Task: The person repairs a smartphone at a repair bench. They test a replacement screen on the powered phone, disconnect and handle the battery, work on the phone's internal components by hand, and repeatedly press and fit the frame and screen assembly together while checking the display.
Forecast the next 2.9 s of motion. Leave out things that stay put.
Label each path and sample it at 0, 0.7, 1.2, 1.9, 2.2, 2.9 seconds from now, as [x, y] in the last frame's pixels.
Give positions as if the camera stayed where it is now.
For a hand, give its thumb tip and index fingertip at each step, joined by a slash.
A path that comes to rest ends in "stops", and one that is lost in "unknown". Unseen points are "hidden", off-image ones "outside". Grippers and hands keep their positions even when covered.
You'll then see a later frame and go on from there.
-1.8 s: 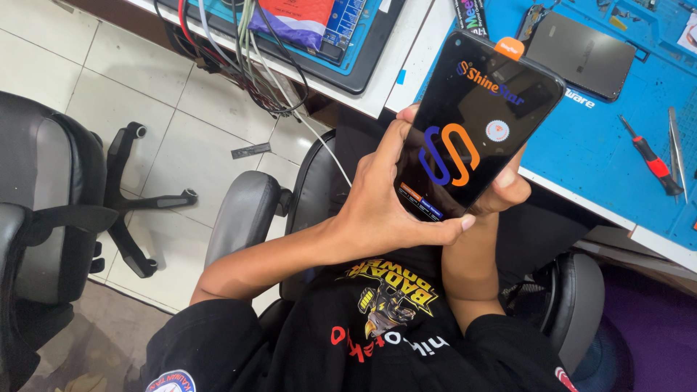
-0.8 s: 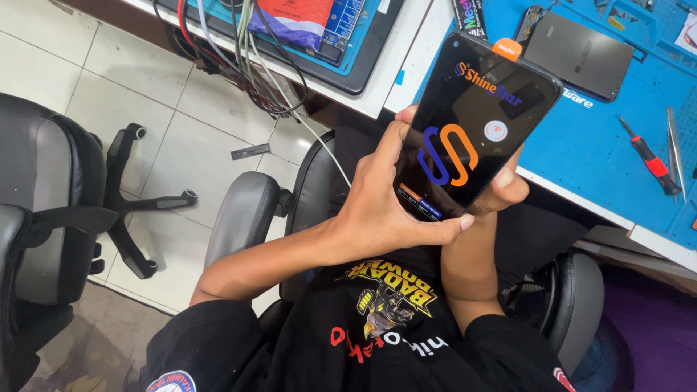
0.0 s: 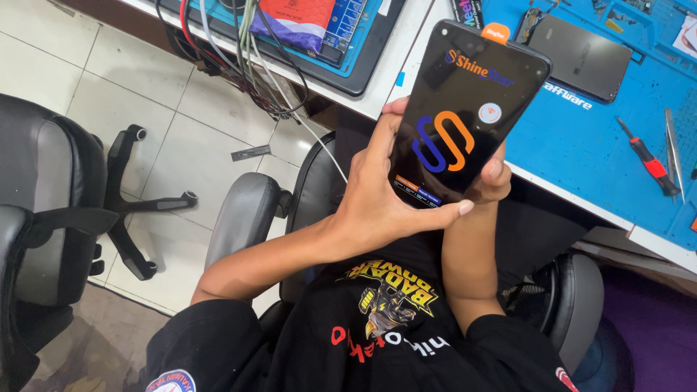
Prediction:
smartphone with open back: [466, 115] [492, 119] [539, 158] [634, 121] [581, 126] [560, 126]
white charging cable: [322, 145] [328, 155] [350, 150] [369, 128] [376, 119] [376, 119]
left hand: [464, 210]/[415, 101] [437, 168]/[445, 126] [443, 174]/[484, 153] [569, 155]/[621, 75] [552, 150]/[612, 84] [528, 143]/[570, 84]
right hand: [492, 168]/[426, 97] [526, 159]/[457, 63] [556, 207]/[504, 63] [659, 203]/outside [590, 180]/[643, 109] [570, 175]/[627, 108]

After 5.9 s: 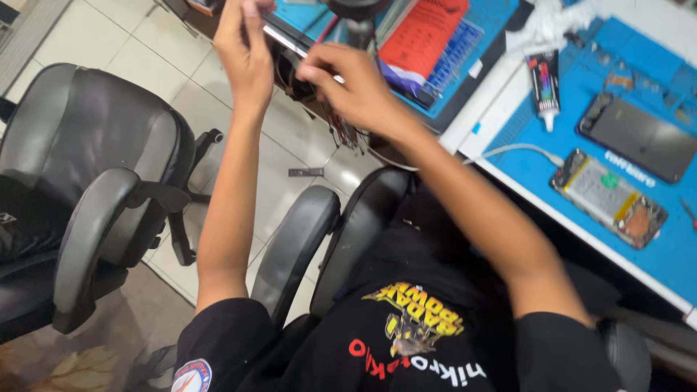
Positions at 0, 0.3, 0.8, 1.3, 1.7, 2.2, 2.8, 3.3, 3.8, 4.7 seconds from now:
clear tape strip: [285, 41] [471, 131] [692, 204] [678, 202] [645, 195] [628, 198] [603, 203] stops
right hand: [275, 51]/[282, 58] [485, 141]/[485, 133] [694, 211]/[693, 206] [676, 211]/[684, 205] [639, 214]/[662, 193] [634, 209]/[647, 206] [609, 216]/[623, 211] stops

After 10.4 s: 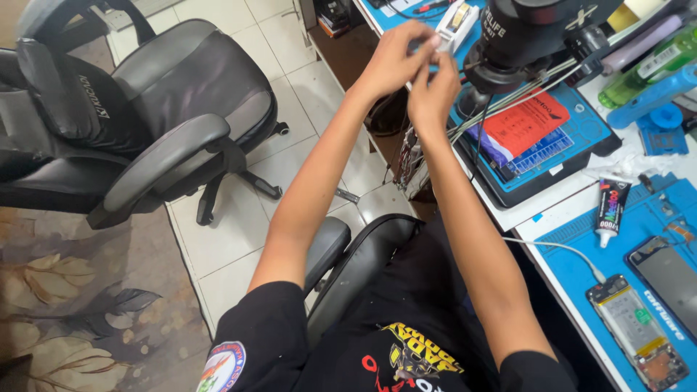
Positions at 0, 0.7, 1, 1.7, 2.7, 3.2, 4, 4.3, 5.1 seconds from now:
clear tape strip: [438, 50] [522, 174] [642, 226] outside outside [682, 317] [660, 313] stops
right hand: [420, 17]/[422, 21] [525, 188]/[537, 169] [609, 234]/[658, 233] outside outside [682, 330]/[687, 327] [656, 328]/[659, 324] [654, 330]/[657, 325] [661, 339]/[660, 328]

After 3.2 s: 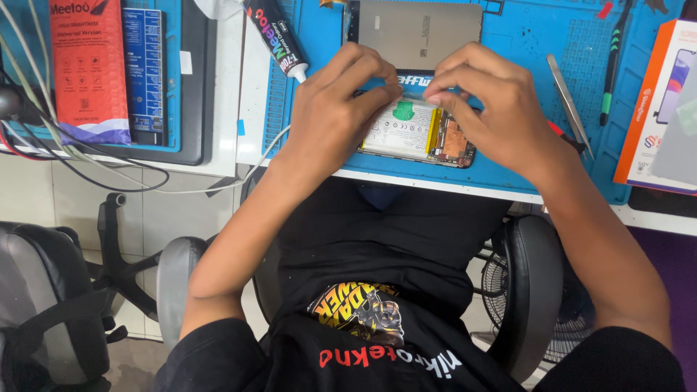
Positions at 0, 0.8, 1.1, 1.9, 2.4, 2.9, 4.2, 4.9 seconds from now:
left hand: [392, 103]/[395, 90] [382, 108]/[395, 95] [381, 108]/[392, 96] [378, 118]/[387, 105] [373, 120]/[382, 106] [402, 122]/[382, 119] [400, 131]/[385, 109] [395, 157]/[386, 108]
right hand: [433, 98]/[432, 91] [425, 109]/[424, 102] [424, 114]/[422, 105] [435, 115]/[423, 110] [438, 126]/[423, 110] [437, 122]/[424, 110] [440, 128]/[425, 107] [416, 153]/[415, 115]

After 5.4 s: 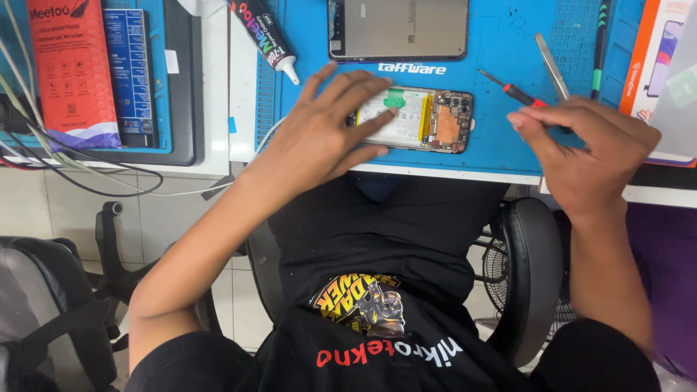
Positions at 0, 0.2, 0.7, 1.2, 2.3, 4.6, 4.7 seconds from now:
left hand: [381, 155]/[386, 112] [389, 175]/[400, 136] [367, 164]/[371, 140] [362, 192]/[357, 183] [366, 66]/outside unknown
right hand: [518, 114]/[531, 113] [548, 117]/[556, 139] [556, 136]/[564, 124] [615, 119]/[625, 112] [442, 37]/outside [405, 59]/[387, 10] [410, 56]/[392, 11]

